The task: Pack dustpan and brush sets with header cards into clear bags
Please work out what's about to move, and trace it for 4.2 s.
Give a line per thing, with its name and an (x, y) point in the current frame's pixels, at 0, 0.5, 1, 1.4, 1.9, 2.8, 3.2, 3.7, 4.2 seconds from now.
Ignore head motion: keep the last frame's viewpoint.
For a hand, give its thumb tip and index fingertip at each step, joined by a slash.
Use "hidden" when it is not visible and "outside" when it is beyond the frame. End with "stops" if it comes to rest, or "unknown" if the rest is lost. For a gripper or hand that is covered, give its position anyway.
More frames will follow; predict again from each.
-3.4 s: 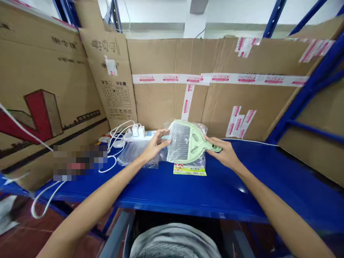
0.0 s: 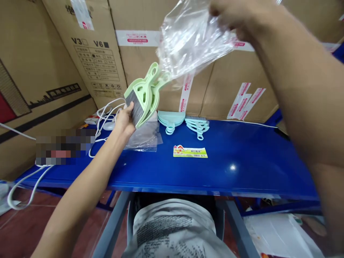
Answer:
green plastic dustpan: (143, 98) (229, 133) (232, 137) (232, 137) (232, 137) (232, 137) (232, 137) (228, 137) hidden
green plastic dustpan: (147, 105) (231, 141) stops
green brush with gray bristles: (141, 97) (228, 133) (231, 135) (231, 135) (231, 135) (231, 135) (231, 135) (228, 135) hidden
clear plastic bags: hidden (289, 64) (267, 93) (142, 120) (137, 136) (136, 136) (141, 133) (131, 134) (131, 134)
left hand: (135, 102)/(138, 101) (219, 125)/(215, 123) unknown

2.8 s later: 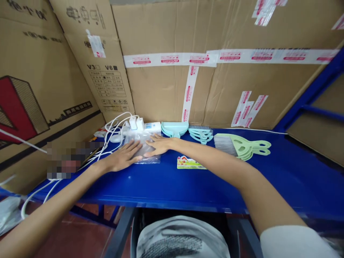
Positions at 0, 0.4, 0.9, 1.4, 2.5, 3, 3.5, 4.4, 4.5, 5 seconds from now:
green plastic dustpan: (235, 145) (235, 145) (233, 146) hidden (172, 129) stops
green plastic dustpan: (236, 150) (236, 150) (236, 150) (236, 150) (236, 150) (236, 150) (236, 150) (223, 114) (194, 115) (169, 127)
green brush with gray bristles: (234, 145) (234, 145) (233, 144) hidden (171, 124) (194, 112) (197, 130) (201, 132) stops
green brush with gray bristles: hidden hidden hidden (234, 148) (234, 148) (234, 148) (234, 148) (223, 114) (195, 115) (167, 123)
left hand: (142, 157)/(143, 144) (145, 151)/(147, 141) (179, 143)/(179, 138) (173, 143)/(176, 139) (151, 235)/(159, 252) (189, 165)/(195, 169) (173, 139)/(173, 137) (174, 139)/(174, 137) (175, 141)/(174, 137) (173, 141)/(170, 137)
right hand: (146, 159)/(145, 141) (194, 132)/(190, 131) (238, 156)/(239, 151) unknown

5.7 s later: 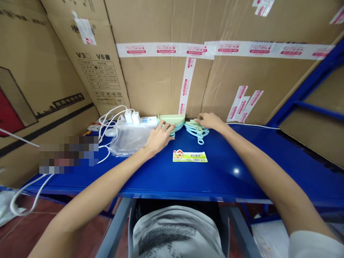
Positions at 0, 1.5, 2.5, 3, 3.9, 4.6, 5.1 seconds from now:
yellow-green header cards: (190, 157) (190, 157) (190, 157) (190, 157) (190, 141) (186, 142) (185, 141)
left hand: (173, 136)/(174, 126) (171, 137)/(174, 126) (160, 146)/(161, 137) (152, 158)/(163, 144) (181, 142)/(182, 133) (180, 141)/(179, 136) (181, 143)/(179, 134)
right hand: (195, 119)/(198, 119) (200, 139)/(195, 136) (198, 136)/(196, 134) (195, 151)/(188, 140) (194, 152)/(188, 136) (189, 147)/(186, 139) (190, 147)/(185, 143)

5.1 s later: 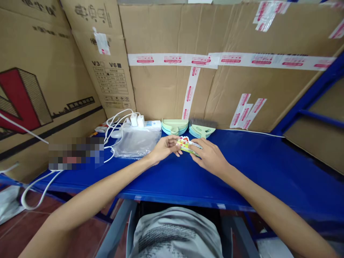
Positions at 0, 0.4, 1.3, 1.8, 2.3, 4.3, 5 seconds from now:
yellow-green header cards: (188, 145) (187, 147) (193, 145) (225, 156) (229, 161) stops
left hand: (184, 147)/(182, 138) (182, 153)/(183, 148) (182, 148)/(181, 148) (173, 141)/(175, 141) (172, 135)/(172, 130) unknown
right hand: (192, 151)/(188, 147) (193, 152)/(188, 150) (198, 149)/(198, 146) (216, 155)/(226, 155) (212, 142)/(213, 142) unknown

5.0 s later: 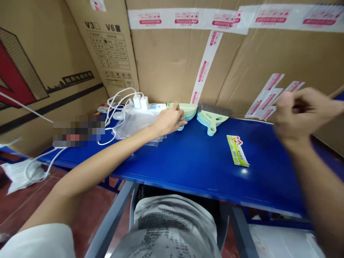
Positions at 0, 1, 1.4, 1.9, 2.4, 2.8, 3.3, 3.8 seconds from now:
green plastic dustpan: (185, 110) (228, 158) (226, 167) (226, 160) (225, 159) (221, 155) stops
green plastic dustpan: (185, 108) (220, 153) (206, 159) (186, 156) (183, 154) (183, 154) (183, 155) hidden
yellow-green header cards: (238, 150) (238, 150) (238, 150) (238, 150) (238, 150) (238, 150) (246, 155) (252, 157)
left hand: (185, 122)/(182, 119) (192, 205)/(206, 208) (177, 197)/(187, 205) (174, 198)/(179, 195) (156, 146)/(173, 131) (163, 139)/(174, 126) (176, 146)/(184, 141) unknown
right hand: (274, 93)/(270, 99) (232, 125)/(220, 130) (222, 145)/(215, 142) (226, 148)/(223, 144) (224, 146)/(222, 144) (228, 133)/(230, 134) (232, 140)/(237, 135) (234, 137)/(236, 134)

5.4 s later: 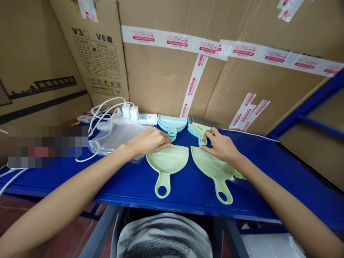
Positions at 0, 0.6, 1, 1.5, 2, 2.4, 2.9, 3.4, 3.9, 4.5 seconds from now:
green plastic dustpan: (214, 165) (214, 165) (214, 165) (214, 165) (213, 167) (210, 162) (208, 162) stops
green brush with gray bristles: (201, 131) (197, 128) (161, 165) (172, 160) (171, 159) (168, 158) stops
green brush with gray bristles: (202, 128) (201, 120) (163, 159) (213, 162) (209, 162) (207, 159) stops
right hand: (201, 145)/(205, 141) (209, 140)/(209, 144) (168, 195)/(169, 193) (225, 194)/(226, 194) (220, 194)/(211, 177) (218, 186)/(209, 172) (219, 183)/(207, 173) (221, 183)/(205, 176) (211, 148)/(203, 144) (219, 136)/(221, 134)

